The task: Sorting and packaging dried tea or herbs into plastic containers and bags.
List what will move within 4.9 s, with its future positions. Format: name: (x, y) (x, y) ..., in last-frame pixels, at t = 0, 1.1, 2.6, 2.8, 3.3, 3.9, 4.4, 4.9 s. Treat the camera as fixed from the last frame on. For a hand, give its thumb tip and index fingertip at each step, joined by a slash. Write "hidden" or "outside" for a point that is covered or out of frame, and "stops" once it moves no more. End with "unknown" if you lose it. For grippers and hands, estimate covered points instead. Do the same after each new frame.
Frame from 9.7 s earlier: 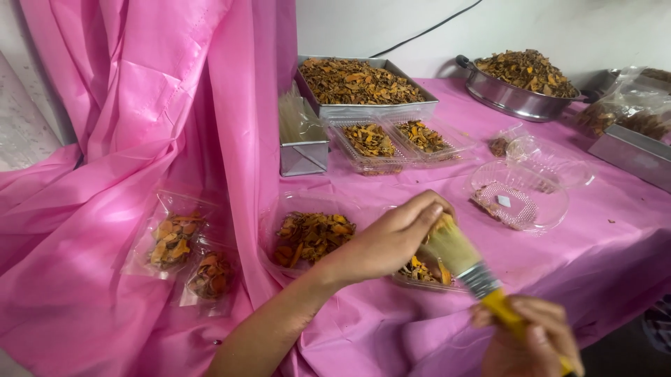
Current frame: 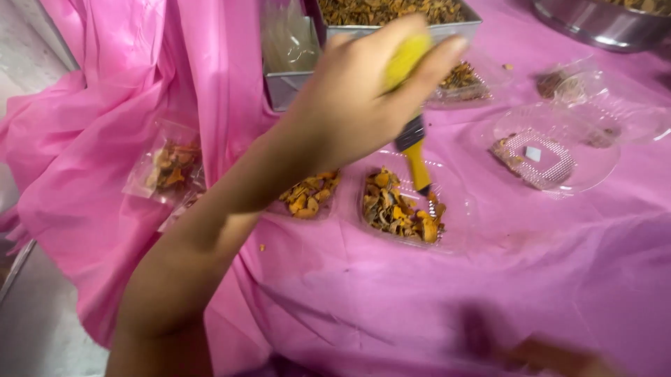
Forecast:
yellow-handled paintbrush: (411, 134) (529, 148) (511, 163) (498, 166) (536, 184) (527, 203) (519, 212) (493, 219)
round pale orange dried slice: hidden hidden (415, 136) (419, 140) (430, 166) hidden hidden hidden
left hand: (454, 55)/(412, 88) (390, 153)/(415, 124) (404, 142)/(415, 120) (413, 143)/(418, 123) (414, 160)/(431, 156) (413, 220)/(398, 218) (401, 205)/(405, 213) (414, 163)/(416, 166)
right hand: (527, 359)/(507, 346) (592, 110)/(533, 136) (561, 157)/(510, 156) (552, 152)/(501, 158) (589, 175)/(543, 178) (580, 188)/(532, 195) (572, 199)/(522, 205) (525, 202)/(489, 208)

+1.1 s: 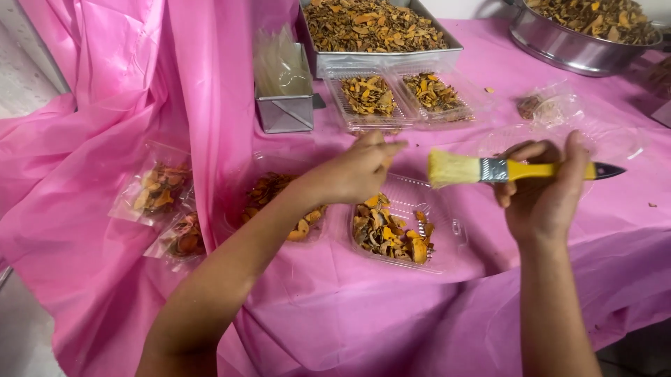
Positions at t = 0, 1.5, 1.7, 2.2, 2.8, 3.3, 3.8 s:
yellow-handled paintbrush: (516, 170) (500, 183) (487, 186) (524, 203) (515, 221) (508, 230) (484, 238)
round pale orange dried slice: hidden (406, 156) (411, 160) (421, 185) hidden hidden hidden
left hand: (382, 172)/(406, 144) (396, 162)/(406, 141) (404, 164)/(409, 144) (405, 179)/(422, 176) (405, 238)/(391, 236) (393, 224)/(397, 231) (406, 182)/(407, 185)
right hand: (574, 134)/(520, 157) (546, 178)/(498, 176) (538, 172)/(489, 177) (573, 194)/(530, 197) (566, 206)/(520, 213) (558, 217)/(511, 223) (514, 221)/(480, 227)

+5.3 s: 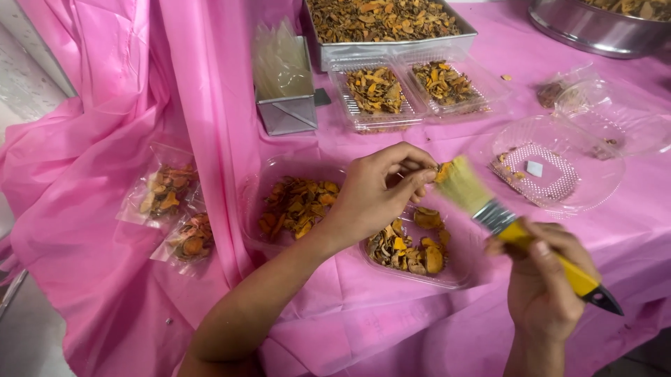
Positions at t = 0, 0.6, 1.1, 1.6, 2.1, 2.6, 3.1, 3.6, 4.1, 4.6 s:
yellow-handled paintbrush: (516, 234) (535, 271) (531, 273) (490, 272) (487, 272) (538, 265) (522, 272) (511, 275) (493, 277) (495, 277)
small yellow-orange dried slice: (443, 172) (436, 211) (426, 209) hidden hidden hidden hidden hidden hidden hidden
left hand: (430, 174)/(435, 166) (401, 206)/(430, 198) (371, 209)/(388, 212) (423, 196)/(437, 184) (425, 200)/(436, 192) (399, 190)/(419, 183) (428, 191)/(426, 176) (420, 205)/(433, 206) (427, 206)/(439, 200) (422, 200)/(435, 196)
right hand: (533, 255)/(523, 236) (562, 283)/(545, 262) (555, 283)/(539, 264) (518, 281)/(504, 261) (509, 280)/(497, 270) (564, 274)/(551, 258) (547, 280)/(533, 265) (545, 305)/(520, 268) (523, 297)/(511, 273) (519, 289)/(509, 275)

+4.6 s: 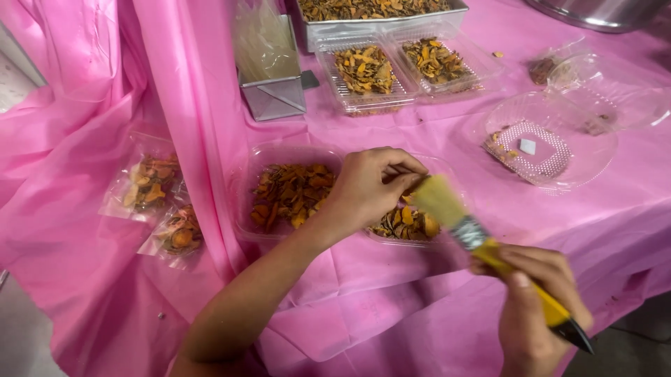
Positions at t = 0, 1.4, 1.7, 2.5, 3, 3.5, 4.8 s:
yellow-handled paintbrush: (488, 252) (509, 217) (490, 234) (529, 245) (511, 260) (492, 228) (494, 211)
oblong orange dried slice: (414, 192) (436, 176) (437, 176) (413, 165) (411, 184) (411, 184) hidden
left hand: (413, 179)/(427, 174) (419, 174)/(426, 162) (423, 177)/(432, 164) (394, 165)/(402, 165) (395, 179)/(407, 175) (392, 190)/(386, 196) (405, 178)/(406, 174)
right hand: (511, 263)/(501, 249) (540, 246)/(528, 227) (528, 262)/(512, 240) (566, 269)/(548, 253) (550, 281)/(528, 262) (514, 245)/(504, 232) (511, 241)/(502, 228)

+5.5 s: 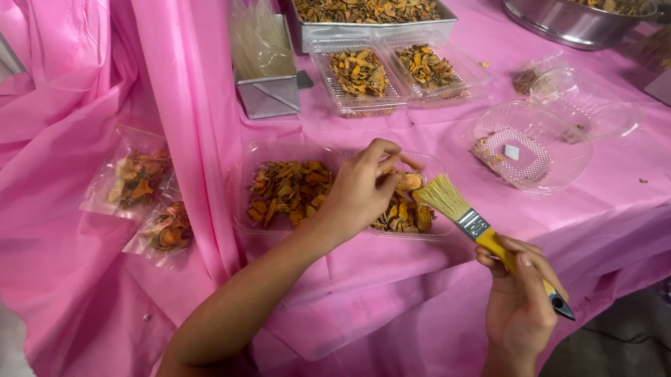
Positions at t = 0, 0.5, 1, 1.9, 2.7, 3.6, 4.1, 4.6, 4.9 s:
yellow-handled paintbrush: (489, 239) (489, 249) (492, 250) (474, 247) (473, 251) (559, 293) (549, 286) (535, 284) (516, 279)
round bright orange dried slice: hidden hidden hidden (406, 184) (423, 196) (436, 187) (438, 197) stops
left hand: (396, 178)/(400, 159) (403, 214)/(402, 205) (405, 199)/(403, 200) (396, 190)/(404, 184) (411, 196)/(416, 191) (408, 179)/(428, 175) (404, 215)/(399, 215) (413, 228)/(409, 225) (428, 219)/(427, 212)
right hand: (523, 260)/(505, 245) (524, 267)/(505, 250) (520, 277)/(506, 256) (496, 274)/(482, 259) (520, 278)/(508, 264) (602, 324)/(589, 311) (589, 314)/(571, 296) (573, 312)/(558, 300) (554, 302)/(539, 288)

